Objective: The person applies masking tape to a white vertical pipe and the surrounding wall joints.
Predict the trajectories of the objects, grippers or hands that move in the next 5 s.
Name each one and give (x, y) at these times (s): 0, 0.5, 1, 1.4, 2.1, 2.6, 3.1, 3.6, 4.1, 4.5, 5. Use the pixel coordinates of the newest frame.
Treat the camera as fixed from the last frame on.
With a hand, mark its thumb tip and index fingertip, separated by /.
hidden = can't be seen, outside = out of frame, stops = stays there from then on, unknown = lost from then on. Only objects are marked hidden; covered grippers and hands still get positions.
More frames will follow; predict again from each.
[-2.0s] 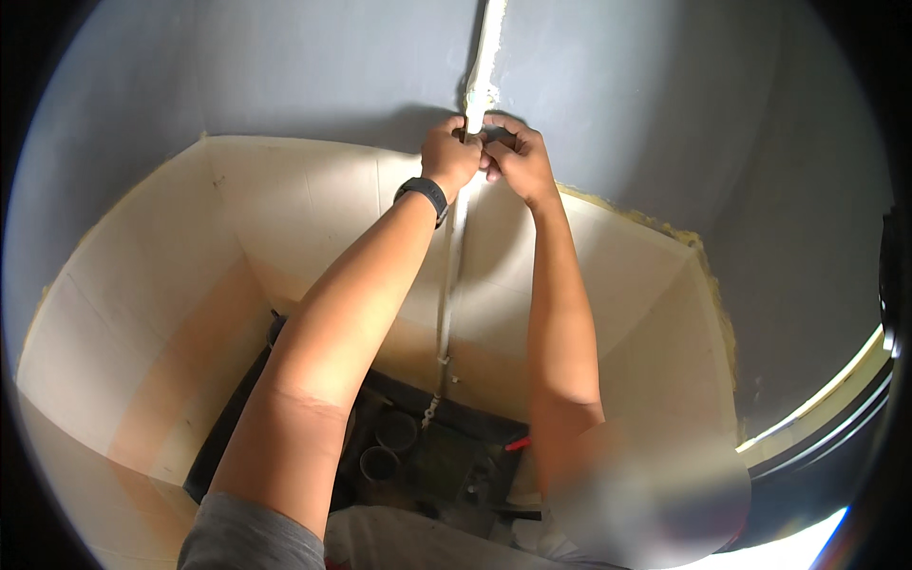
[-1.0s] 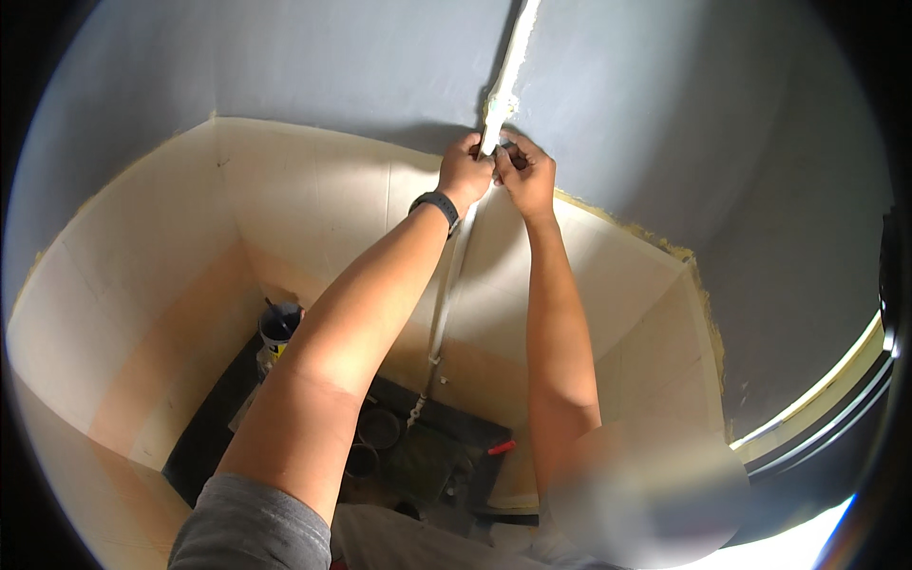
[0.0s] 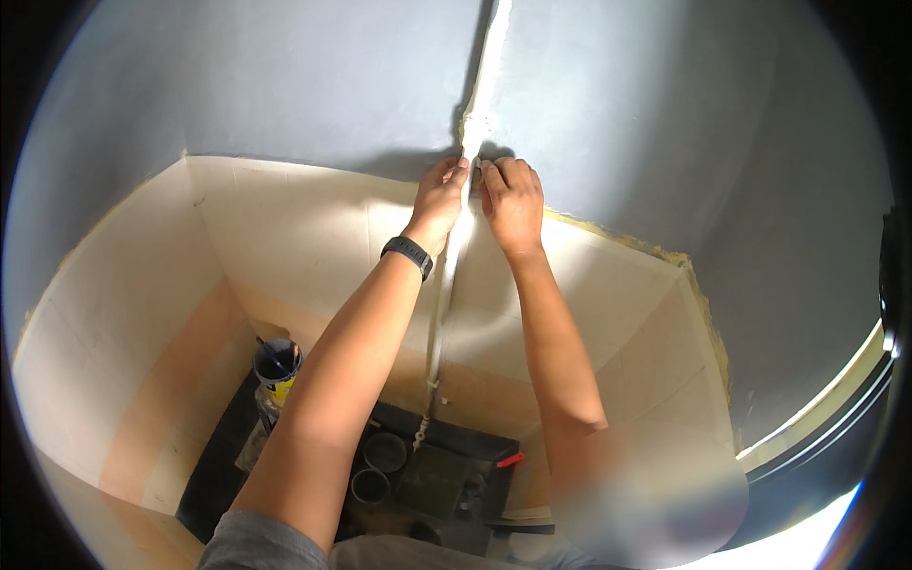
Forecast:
roll of masking tape: hidden hidden hidden hidden hidden hidden outside outside (244, 462) (338, 473) (374, 479)
left hand: (464, 158)/(468, 158) (461, 159)/(470, 163) (457, 165)/(462, 159) (456, 162)/(453, 162) (448, 159)/(445, 157) (396, 246)/(399, 226) outside outside (268, 491)/(256, 484) (338, 492)/(329, 491) (372, 495)/(357, 505)
right hand: (486, 183)/(485, 163) (488, 166)/(491, 172) (471, 169)/(471, 165) (452, 214)/(457, 172) (447, 231)/(470, 207) (460, 230)/(487, 210) (453, 308)/(480, 284) (348, 351)/(349, 335) (263, 473)/(246, 442) (353, 477)/(352, 472) (496, 424)/(498, 426)

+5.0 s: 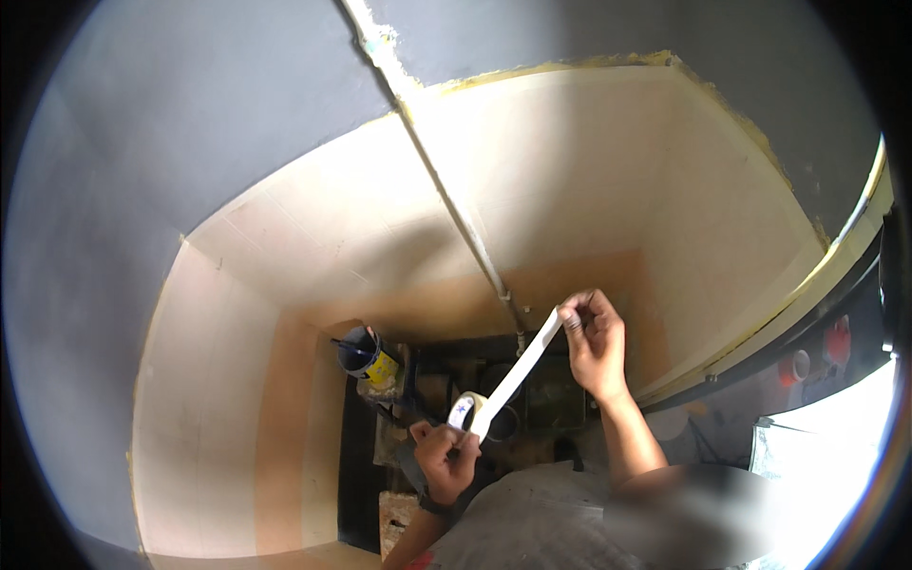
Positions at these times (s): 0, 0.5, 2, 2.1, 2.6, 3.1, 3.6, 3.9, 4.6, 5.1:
roll of masking tape: (467, 416) (415, 392) (408, 455) (392, 465) hidden hidden hidden hidden hidden hidden
strip of masking tape: (523, 365) (516, 353) (506, 461) (505, 438) (496, 287) (500, 247) (484, 260) (496, 242) (447, 150) (427, 95)
left hand: (472, 432)/(463, 449) (419, 399)/(417, 373) (430, 466)/(429, 457) (364, 491)/(360, 482) (365, 448)/(353, 444) (390, 412)/(377, 405) (432, 259)/(435, 224) (458, 226)/(476, 196) (425, 143)/(420, 131) (358, 79)/(357, 72)
right hand: (560, 310)/(563, 311) (607, 299)/(605, 302) (437, 463)/(437, 472) (449, 434)/(450, 441) (482, 272)/(464, 256) (481, 219)/(475, 182) (476, 286)/(451, 210) (478, 263)/(443, 204) (443, 160)/(449, 139) (434, 83)/(433, 83)

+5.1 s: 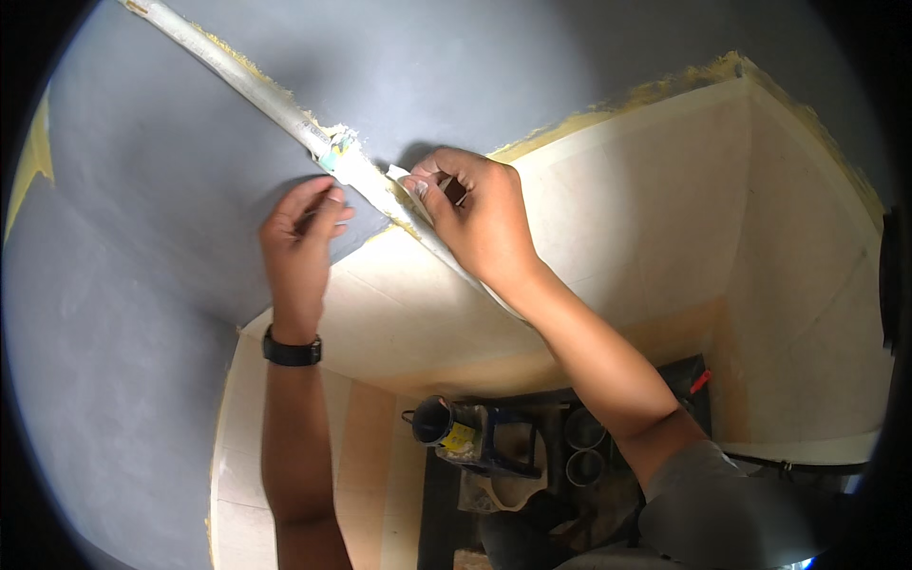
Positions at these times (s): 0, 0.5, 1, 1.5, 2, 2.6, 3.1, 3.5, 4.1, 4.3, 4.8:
strip of masking tape: (419, 202) (439, 260) (444, 238) (450, 235) (442, 203) (433, 170) (449, 183) (452, 201) (440, 205) (445, 216) (445, 218)
left hand: (335, 195)/(335, 181) (370, 208)/(374, 190) (379, 197)/(374, 180) (378, 192)/(362, 172) (372, 177)/(355, 162) (367, 164)/(355, 151) (374, 166)/(366, 164) (374, 162)/(362, 162) (357, 163)/(335, 155) (350, 164)/(330, 154) (347, 163)/(332, 153)
right hand: (424, 182)/(424, 182) (406, 180)/(407, 182) (411, 178)/(427, 180) (407, 168)/(435, 177) (404, 150)/(445, 163) (404, 135)/(444, 139) (415, 133)/(453, 133) (431, 157)/(452, 138) (475, 212)/(484, 206) (486, 225)/(493, 223) (491, 242)/(496, 240)

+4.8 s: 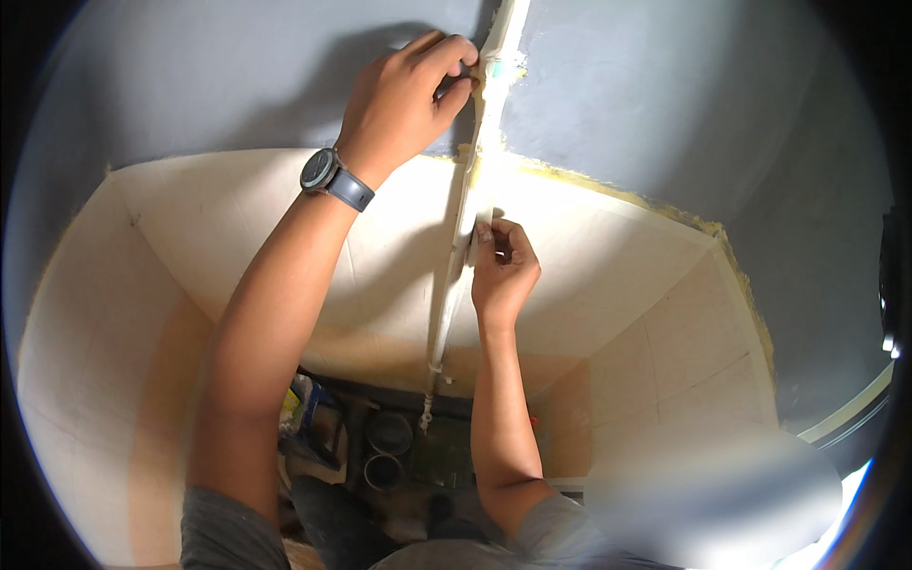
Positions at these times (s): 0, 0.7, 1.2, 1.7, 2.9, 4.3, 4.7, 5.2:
strip of masking tape: (486, 185) (467, 171) (483, 164) (515, 146) (580, 400) (548, 441) (532, 434) (495, 475)
left hand: (465, 76)/(470, 58) (445, 70)/(438, 60) (437, 67)/(422, 66) (436, 70)/(423, 67) (542, 457)/(546, 440) (533, 487)/(521, 430) (530, 445)/(539, 417) (476, 492)/(486, 469)
right hand: (484, 227)/(484, 227) (469, 226)/(471, 229) (501, 232)/(504, 230) (563, 218)/(562, 212) (626, 351)/(629, 354) (568, 439)/(584, 436) (542, 432)/(554, 421) (516, 473)/(516, 465)

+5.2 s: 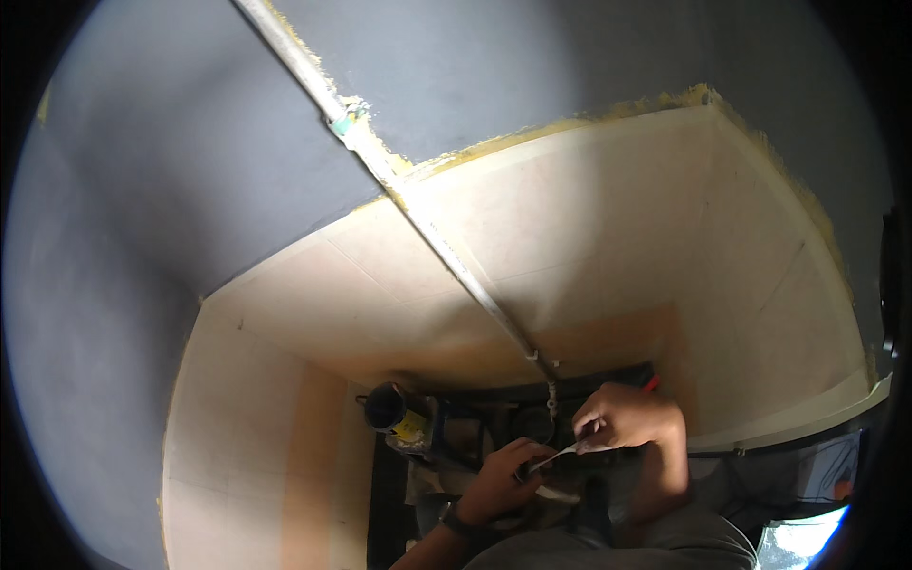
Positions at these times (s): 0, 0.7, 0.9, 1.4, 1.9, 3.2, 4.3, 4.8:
strip of masking tape: (559, 455) (583, 437) (535, 418) (509, 371) (443, 171) (399, 180) (409, 194) (411, 196)
left hand: (544, 474)/(552, 449) (556, 456)/(554, 434) (537, 435)/(532, 426) (510, 400)/(500, 393) (399, 297)/(400, 286) (367, 173)/(363, 160) (370, 169)/(380, 165) (378, 172)/(380, 168)
right hand: (576, 451)/(578, 442) (582, 414)/(589, 401) (581, 344)/(573, 335) (518, 375)/(516, 365) (460, 177)/(462, 176) (407, 170)/(411, 169) (410, 171)/(414, 173) (410, 181)/(410, 170)

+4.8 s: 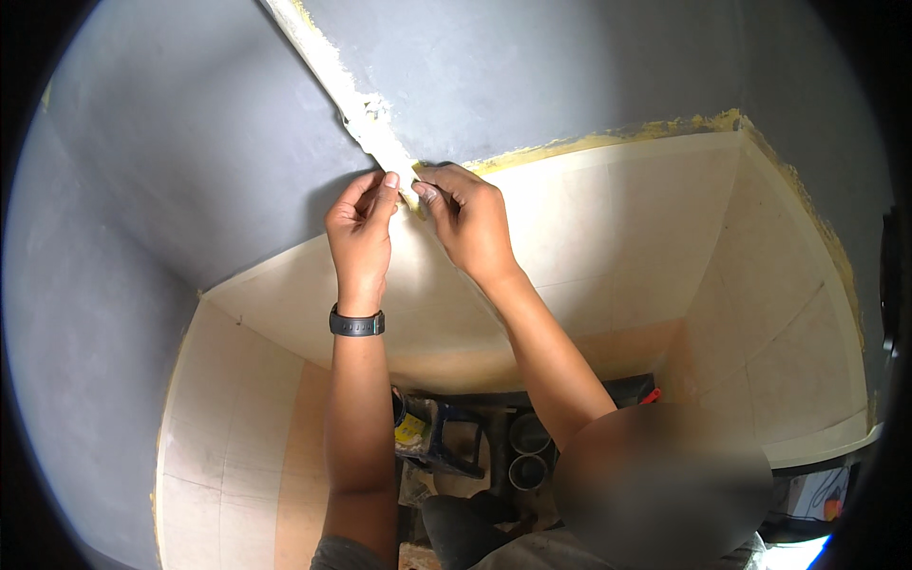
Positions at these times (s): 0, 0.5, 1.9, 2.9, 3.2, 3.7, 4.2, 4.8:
strip of masking tape: (425, 204) (437, 218) (470, 212) (467, 282) (521, 327) (508, 317) (479, 329) (446, 364)
left hand: (390, 177)/(392, 171) (393, 176)/(395, 170) (400, 190)/(396, 176) (431, 247)/(430, 229) (450, 313)/(458, 292) (458, 332)/(460, 314) (408, 324)/(392, 318) (426, 360)/(416, 340)
right hand: (425, 188)/(424, 176) (446, 220)/(444, 187) (472, 248)/(474, 205) (511, 310)/(475, 258) (558, 341)/(532, 321) (584, 319)/(574, 311) (576, 355)/(585, 335) (462, 362)/(462, 345)

